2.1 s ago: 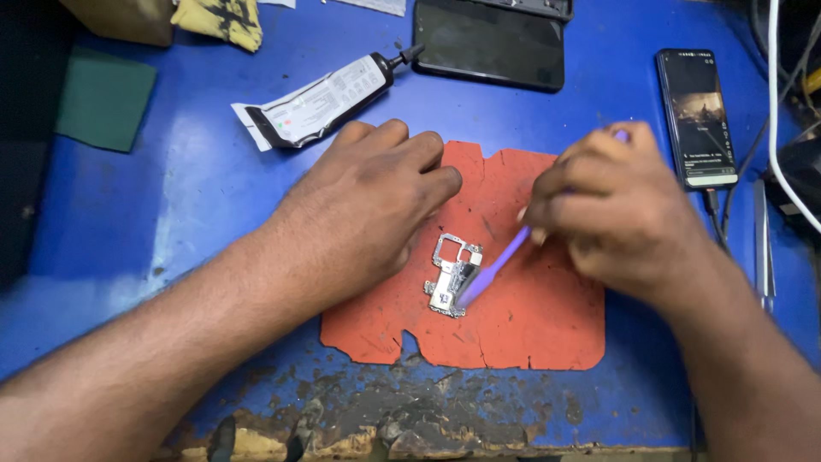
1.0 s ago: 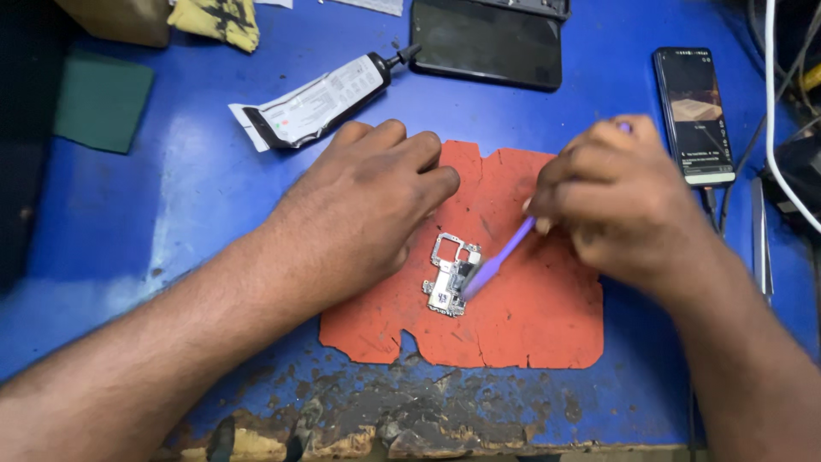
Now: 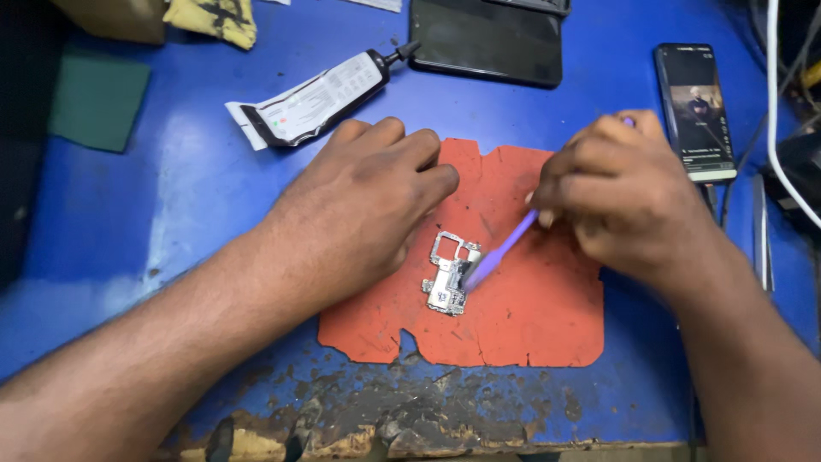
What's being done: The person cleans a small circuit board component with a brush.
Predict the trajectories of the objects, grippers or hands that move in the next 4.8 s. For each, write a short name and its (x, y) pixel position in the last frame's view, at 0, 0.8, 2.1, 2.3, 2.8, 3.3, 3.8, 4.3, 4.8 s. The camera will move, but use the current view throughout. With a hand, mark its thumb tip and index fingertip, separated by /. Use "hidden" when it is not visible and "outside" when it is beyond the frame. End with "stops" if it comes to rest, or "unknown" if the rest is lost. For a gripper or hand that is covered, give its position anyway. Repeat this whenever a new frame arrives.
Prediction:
purple toothbrush: (522, 230) (510, 237) (506, 235) (517, 220) (514, 231) (503, 252) (510, 249) (522, 227) (514, 238)
right hand: (566, 201)/(548, 214) (557, 211)/(539, 221) (553, 210)/(532, 216) (560, 192)/(541, 197) (555, 203)/(539, 216) (549, 221)/(523, 230) (558, 219)/(530, 229) (554, 201)/(540, 205) (553, 210)/(538, 223)

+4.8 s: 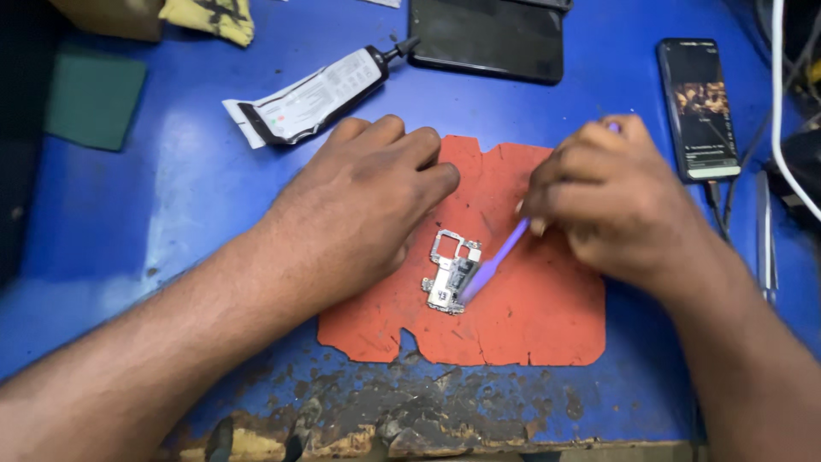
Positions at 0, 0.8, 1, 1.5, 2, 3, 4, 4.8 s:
purple toothbrush: (514, 237) (519, 235) (521, 230) (526, 211) (521, 207) (505, 251) (519, 228) (507, 246)
right hand: (554, 209)/(539, 221) (569, 209)/(544, 218) (561, 200)/(546, 215) (573, 181)/(552, 192) (563, 183)/(545, 190) (552, 222)/(526, 232) (556, 206)/(543, 213) (547, 220)/(530, 231)

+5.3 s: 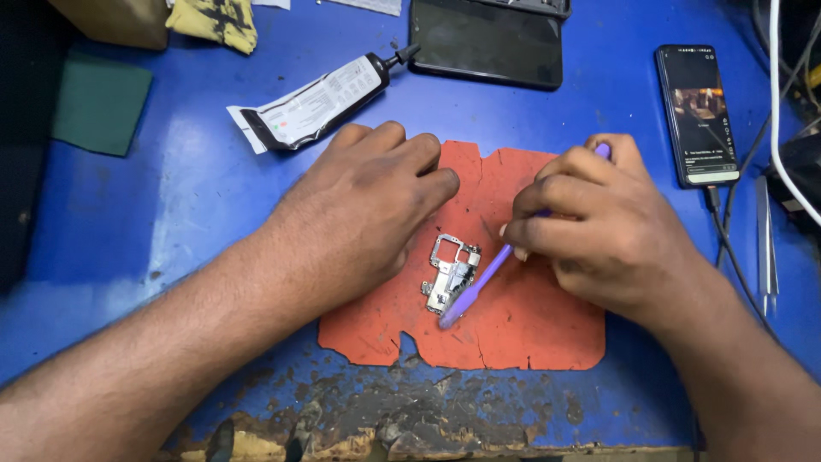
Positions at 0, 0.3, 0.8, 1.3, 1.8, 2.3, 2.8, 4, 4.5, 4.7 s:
purple toothbrush: (498, 262) (499, 253) (507, 236) (507, 221) (488, 238) (500, 211) (494, 228) (509, 252) (514, 239) (519, 225)
right hand: (536, 230)/(518, 239) (541, 224)/(518, 236) (546, 204)/(530, 216) (536, 192)/(523, 198) (517, 210)/(512, 220) (523, 179)/(519, 190) (524, 194)/(518, 211) (548, 219)/(534, 234) (566, 203)/(539, 220) (552, 198)/(536, 202)

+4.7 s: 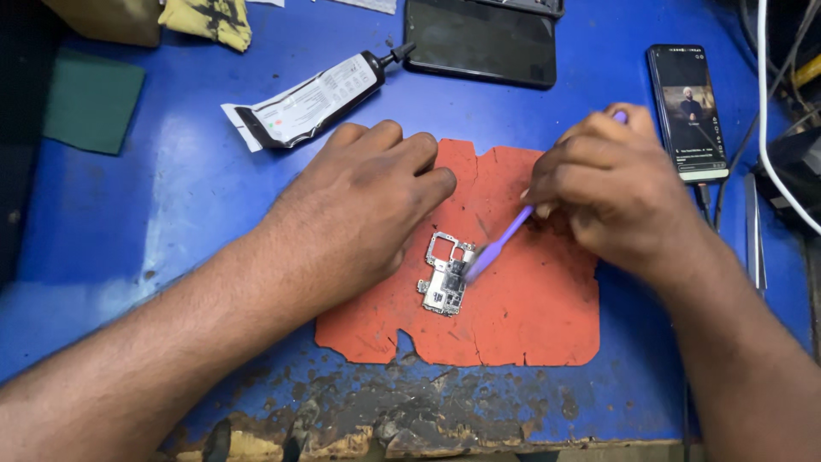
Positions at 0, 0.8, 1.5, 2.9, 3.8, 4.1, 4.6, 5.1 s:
purple toothbrush: (518, 222) (505, 241) (515, 211) (511, 236) (515, 223) (513, 226) (496, 250) (492, 248)
right hand: (551, 195)/(535, 199) (552, 211)/(532, 225) (555, 185)/(536, 191) (552, 201)/(531, 220) (553, 191)/(531, 199) (554, 198)/(528, 204) (543, 223)/(518, 233) (531, 218)/(512, 234)

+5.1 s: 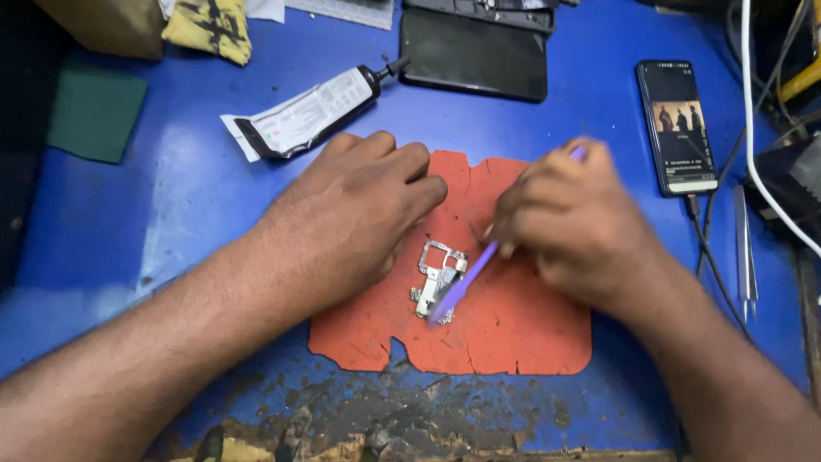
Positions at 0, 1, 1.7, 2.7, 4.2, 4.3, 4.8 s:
purple toothbrush: (485, 257) (483, 266) (497, 233) (494, 230) (505, 235) (491, 252) (496, 246)
right hand: (524, 227)/(504, 243) (524, 235)/(504, 248) (530, 212)/(514, 213) (528, 208)/(513, 214) (544, 206)/(523, 213) (544, 220)/(521, 243) (525, 220)/(512, 226)

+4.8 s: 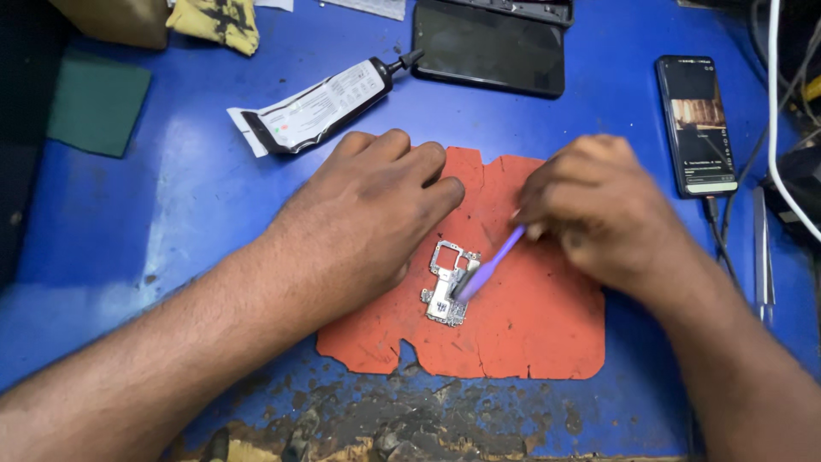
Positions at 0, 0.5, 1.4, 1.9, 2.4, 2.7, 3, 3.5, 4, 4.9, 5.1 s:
purple toothbrush: (509, 244) (486, 275) (486, 263) (510, 225) (498, 252) (497, 254) (499, 255) (497, 268) (508, 255) (508, 257) (501, 265)
right hand: (540, 218)/(527, 224) (531, 248)/(514, 260) (528, 233)/(509, 247) (542, 199)/(528, 204) (541, 224)/(525, 241) (540, 223)/(518, 244) (545, 223)/(519, 240) (544, 231)/(521, 250) (549, 223)/(531, 239) (546, 226)/(529, 240) (543, 228)/(526, 247)

